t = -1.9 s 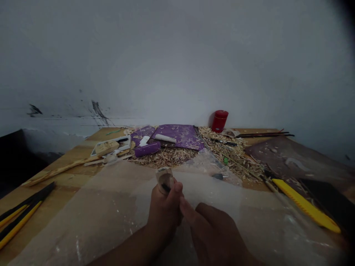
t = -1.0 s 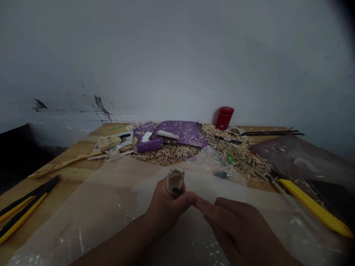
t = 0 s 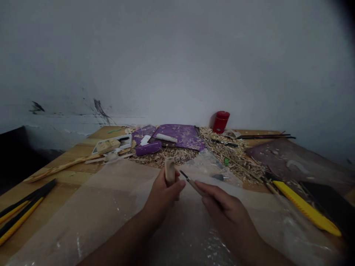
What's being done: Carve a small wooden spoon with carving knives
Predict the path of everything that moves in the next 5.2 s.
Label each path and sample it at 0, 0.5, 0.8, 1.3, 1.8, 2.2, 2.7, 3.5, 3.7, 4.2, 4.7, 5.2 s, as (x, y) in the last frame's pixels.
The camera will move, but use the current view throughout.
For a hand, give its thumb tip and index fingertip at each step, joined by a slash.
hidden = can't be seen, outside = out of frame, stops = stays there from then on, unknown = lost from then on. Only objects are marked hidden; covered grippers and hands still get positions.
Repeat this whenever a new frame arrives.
small wooden spoon: (170, 172) (177, 168) (179, 169) (182, 174) (180, 172) (180, 173) (182, 176) (195, 191) (195, 167) (171, 161) (178, 160) (177, 162)
wooden-handled carving knife: (195, 186) (193, 183) (196, 182) (199, 181) (202, 180) (202, 181) (199, 184) (212, 172) (212, 170) (206, 176) (193, 188) (190, 191)
left hand: (184, 178)/(178, 176) (181, 172)/(183, 180) (184, 174)/(185, 178) (187, 180)/(187, 182) (187, 182)/(187, 176) (186, 182)/(185, 180) (188, 186)/(189, 183) (189, 199)/(197, 180) (185, 183)/(191, 171) (172, 169)/(183, 178) (170, 166)/(183, 176) (172, 171)/(180, 186)
right hand: (204, 197)/(194, 183) (207, 199)/(194, 181) (211, 199)/(196, 181) (217, 194)/(200, 179) (217, 193)/(203, 179) (218, 196)/(203, 180) (214, 197)/(198, 181) (208, 180)/(211, 185) (209, 178)/(209, 186) (212, 188)/(207, 177) (212, 205)/(194, 187) (211, 211)/(191, 191)

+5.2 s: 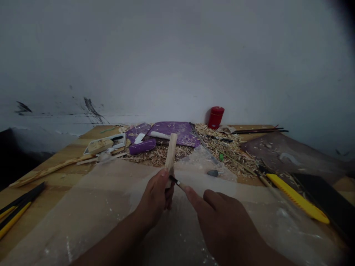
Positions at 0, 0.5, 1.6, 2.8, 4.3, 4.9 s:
small wooden spoon: (170, 160) (167, 159) (167, 160) (182, 181) (171, 176) (166, 175)
wooden-handled carving knife: (184, 188) (182, 188) (182, 187) (210, 165) (185, 188) (178, 187)
left hand: (165, 169)/(174, 184) (161, 168)/(171, 183) (160, 166)/(171, 181) (173, 173)/(171, 194) (188, 184)/(181, 188) (183, 181)/(175, 188)
right hand: (204, 208)/(185, 188) (199, 208)/(184, 190) (197, 202)/(182, 191) (205, 179)/(206, 178) (205, 208)/(185, 187) (192, 208)/(177, 186)

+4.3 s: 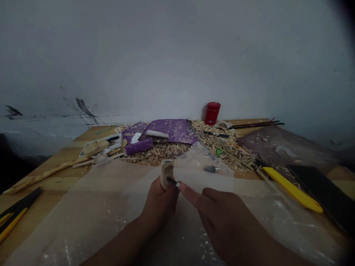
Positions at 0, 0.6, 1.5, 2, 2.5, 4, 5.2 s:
small wooden spoon: (167, 175) (162, 175) (163, 177) (163, 176) (162, 170) (158, 173) (162, 175)
wooden-handled carving knife: (181, 187) (174, 186) (179, 189) (176, 186) (195, 166) (174, 186) (176, 190)
left hand: (183, 182)/(177, 187) (179, 180)/(171, 187) (178, 190)/(174, 187) (180, 190)/(174, 187) (177, 179)/(171, 178) (178, 186)/(170, 183) (178, 188)/(172, 188)
right hand: (201, 206)/(180, 186) (188, 206)/(172, 185) (201, 208)/(180, 190) (190, 207)/(176, 188) (207, 179)/(194, 168) (187, 201)/(174, 186) (195, 211)/(178, 193)

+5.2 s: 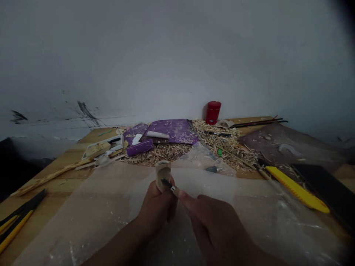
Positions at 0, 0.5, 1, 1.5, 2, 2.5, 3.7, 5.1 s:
small wooden spoon: (163, 177) (164, 178) (163, 181) (162, 178) (167, 180) (163, 180) (166, 180) (159, 161)
wooden-handled carving knife: (176, 192) (178, 192) (177, 196) (174, 195) (179, 194) (174, 193) (179, 193) (187, 180)
left hand: (179, 189)/(173, 189) (179, 196)/(173, 188) (180, 194)/(174, 195) (181, 188)/(173, 193) (182, 201)/(175, 194) (184, 190)/(174, 199) (182, 194)/(175, 192) (166, 166)/(167, 164)
right hand: (196, 213)/(179, 194) (195, 206)/(177, 192) (194, 212)/(175, 197) (183, 205)/(171, 194) (202, 210)/(180, 197) (193, 217)/(177, 196) (199, 207)/(180, 194) (196, 191)/(185, 177)

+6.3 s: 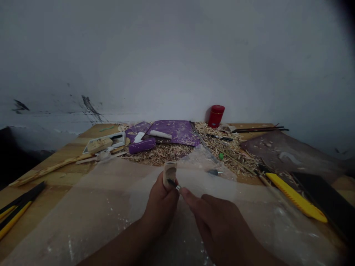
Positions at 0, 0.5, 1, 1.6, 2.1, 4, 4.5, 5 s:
wooden-handled carving knife: (181, 191) (178, 189) (179, 185) (183, 189) (176, 189) (181, 181) (186, 179) (185, 189)
right hand: (199, 210)/(181, 191) (193, 212)/(177, 190) (192, 204)/(177, 187) (202, 205)/(183, 189) (188, 206)/(175, 188) (188, 187)/(178, 177) (200, 196)/(185, 180) (202, 206)/(183, 190)

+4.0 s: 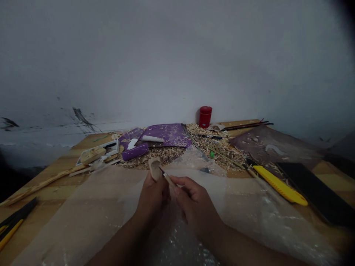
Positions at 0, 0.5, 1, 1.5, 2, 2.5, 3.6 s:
small wooden spoon: (155, 171) (156, 171) (161, 177) (157, 175) (155, 175) stops
wooden-handled carving knife: (170, 182) (174, 179) (173, 189) (165, 187) (164, 187) (170, 183) (172, 183)
left hand: (167, 173)/(163, 177) (167, 178)/(166, 174) (173, 191)/(167, 186) (172, 184)/(165, 184) (170, 183)/(163, 182) (169, 183)/(164, 181) (166, 177)/(162, 178)
right hand: (177, 187)/(167, 178) (187, 194)/(173, 180) (189, 202)/(172, 190) (176, 208)/(165, 190) (176, 205)/(165, 188) (184, 199)/(168, 184) (179, 184)/(170, 176)

